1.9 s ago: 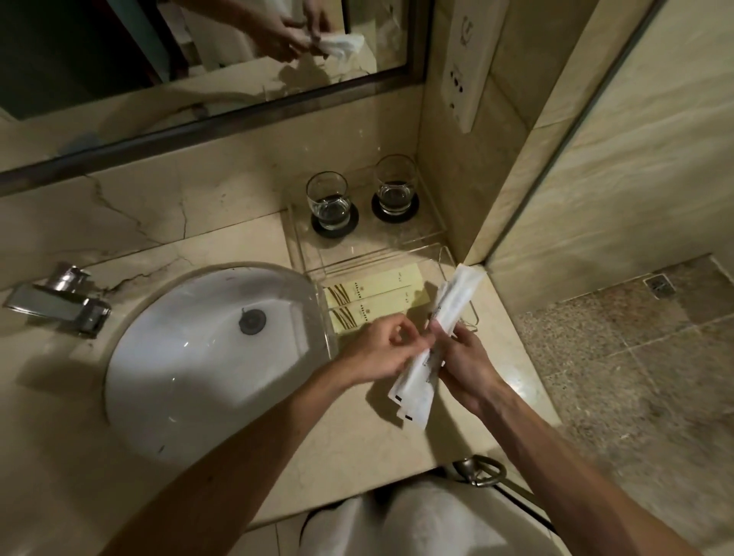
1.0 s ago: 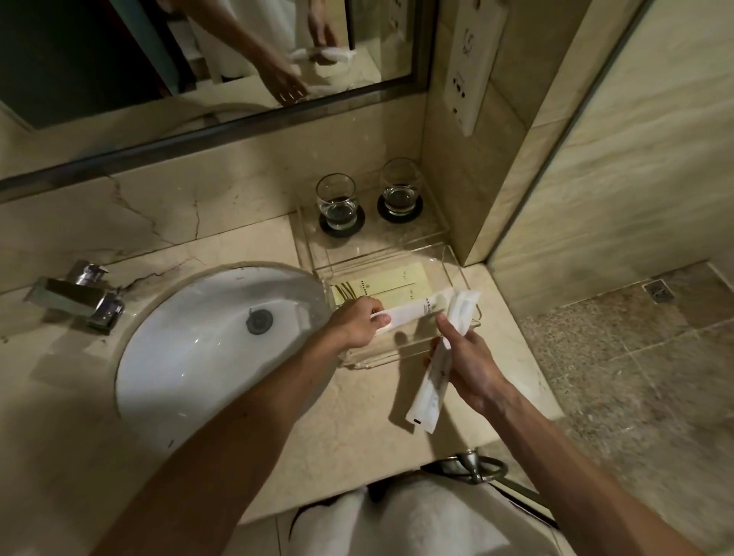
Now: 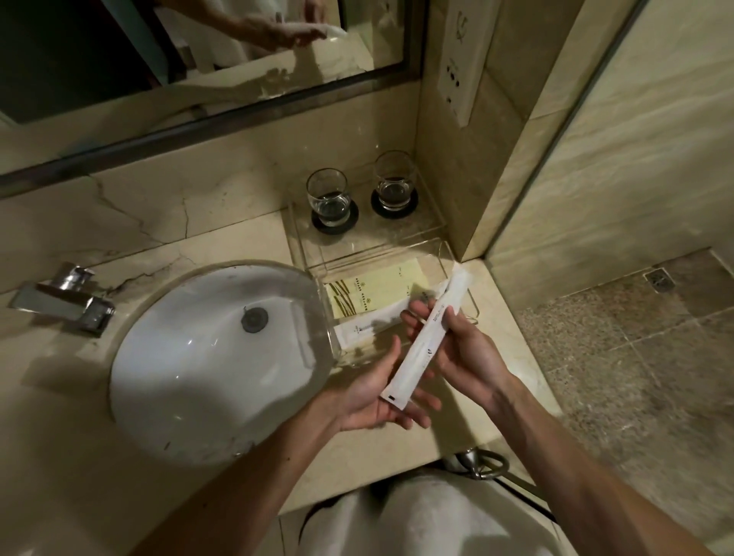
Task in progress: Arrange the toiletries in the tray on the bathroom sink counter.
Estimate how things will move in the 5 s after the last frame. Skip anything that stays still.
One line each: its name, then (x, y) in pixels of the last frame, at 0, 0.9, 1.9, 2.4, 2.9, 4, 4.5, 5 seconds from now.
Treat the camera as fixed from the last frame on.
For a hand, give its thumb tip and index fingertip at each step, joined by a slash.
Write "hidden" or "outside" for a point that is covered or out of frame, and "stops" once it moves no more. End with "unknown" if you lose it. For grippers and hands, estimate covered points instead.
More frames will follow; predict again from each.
long white toiletry packet: (427, 338) (398, 325) (393, 325) (391, 340) (391, 340) hidden hidden hidden
left hand: (404, 341)/(431, 383) (379, 324)/(370, 327) (356, 338)/(353, 343) (274, 468)/(260, 466) outside unknown
right hand: (443, 309)/(420, 305) (447, 306)/(445, 294) (430, 325)/(435, 318) outside/(322, 522) outside unknown

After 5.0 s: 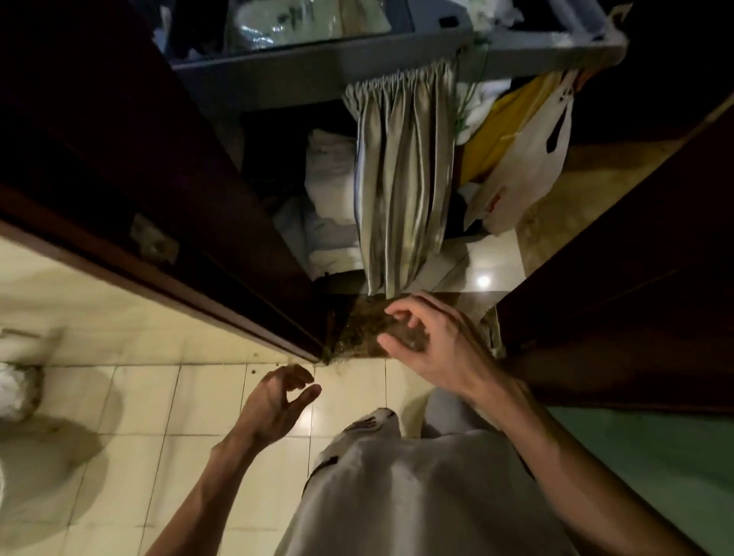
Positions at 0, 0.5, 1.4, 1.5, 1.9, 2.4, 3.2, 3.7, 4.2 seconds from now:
translucent razor packet: hidden hidden (146, 7) (146, 7) (147, 39) (132, 16) outside outside outside
vanity kit packet with red nail file: hidden hidden (111, 58) (111, 58) (111, 58) (116, 61) (124, 65) (109, 5) outside
left hand: (320, 388)/(313, 384) (375, 120)/(367, 129) (144, 25)/(144, 41) (139, 28)/(144, 45) (162, 46)/(145, 65) (131, 20)/(126, 27) (133, 70)/(110, 81) outside/(103, 19) (97, 13)/(113, 29)
right hand: (381, 339)/(385, 312) (429, 184)/(426, 172) outside outside (159, 41)/(146, 47) (125, 0)/(126, 14) outside/(137, 1) outside outside

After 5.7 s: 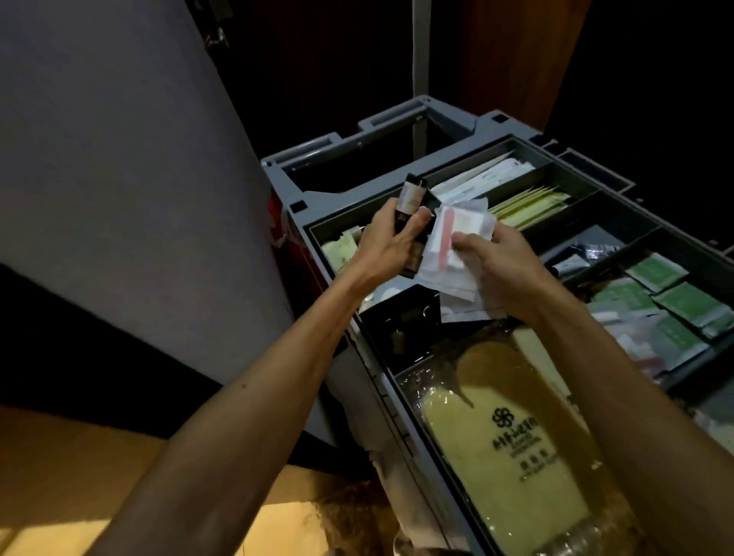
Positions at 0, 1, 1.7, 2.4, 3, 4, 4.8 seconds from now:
translucent razor packet: (470, 275) outside outside hidden hidden outside outside
vanity kit packet with red nail file: (454, 250) outside outside outside outside outside outside
small dark bottle with white label: (408, 202) outside outside hidden hidden outside outside
small dark bottle with white label: (412, 254) outside outside outside outside outside hidden
left hand: (425, 209)/(416, 220) outside outside outside outside outside outside
right hand: (455, 235)/(451, 226) outside outside outside outside outside outside

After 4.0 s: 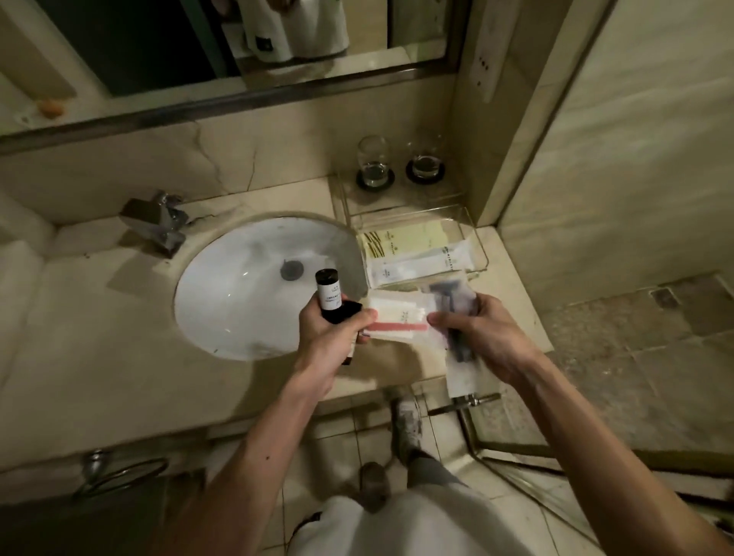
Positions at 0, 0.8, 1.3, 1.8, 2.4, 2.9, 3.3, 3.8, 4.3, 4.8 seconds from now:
translucent razor packet: (456, 332) (417, 158) (427, 173) (397, 148) (390, 165) (392, 172) (414, 128) stops
vanity kit packet with red nail file: (400, 318) (387, 229) (380, 226) (383, 222) hidden hidden hidden hidden hidden hidden
small dark bottle with white label: (329, 296) (346, 229) (344, 234) (366, 243) (360, 220) (366, 229) (381, 228) (407, 227) (408, 231) (435, 225)
small dark bottle with white label: (349, 344) hidden hidden (376, 265) (384, 259) (389, 254) (394, 250) (445, 228) (437, 227) (441, 212)
left hand: (372, 314)/(353, 306) (369, 236)/(356, 229) (371, 240)/(356, 239) (400, 248)/(399, 244) (368, 233)/(361, 215) (374, 240)/(364, 226) (400, 215)/(394, 233) (409, 213)/(417, 228) (411, 222)/(398, 228) (444, 212)/(436, 213)
right hand: (430, 318)/(431, 300) (408, 225)/(412, 215) (428, 207)/(436, 210) (419, 198)/(413, 201) (417, 225)/(426, 222) (418, 234)/(430, 230) (393, 238)/(399, 246) (437, 226)/(445, 228) (438, 225)/(443, 230) (435, 232)/(443, 221)

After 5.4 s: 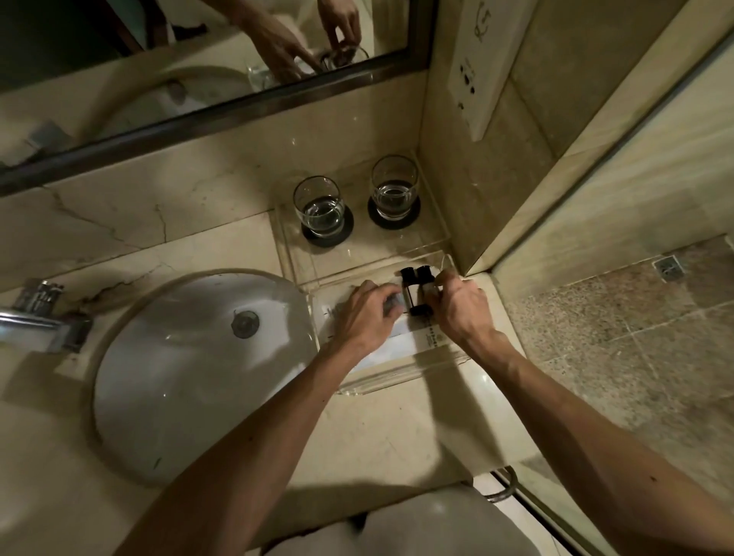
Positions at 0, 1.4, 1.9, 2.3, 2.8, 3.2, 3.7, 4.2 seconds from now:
left hand: (400, 303)/(399, 288) (276, 478)/(252, 473) outside outside outside unknown
right hand: (433, 285)/(442, 280) outside outside outside unknown

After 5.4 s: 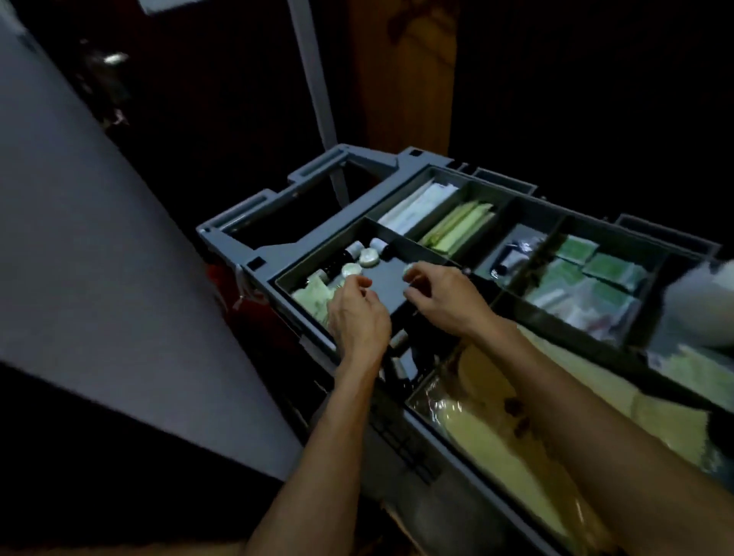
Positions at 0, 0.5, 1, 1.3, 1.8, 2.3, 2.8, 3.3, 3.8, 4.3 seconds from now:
small round white soap: (351, 271) (352, 272) (353, 274) (349, 252) (385, 258) (395, 273) (409, 244) (479, 405) outside outside
bunch of yellow striped sachets: (314, 298) (314, 298) (314, 298) (314, 298) (314, 298) (344, 300) (377, 225) (394, 436) outside hidden
left hand: (366, 288)/(369, 281) (357, 255)/(350, 256) (363, 274)/(351, 265) (354, 248)/(346, 248) (351, 273)/(351, 262) (345, 304)/(337, 286) (379, 211)/(366, 221) (407, 333)/(396, 311) outside unknown
right hand: (405, 289)/(404, 279) (366, 265)/(353, 251) (369, 278)/(363, 260) (372, 242)/(365, 246) (377, 240)/(371, 250) (383, 253)/(380, 261) (392, 229)/(395, 234) (439, 395)/(424, 382) outside unknown

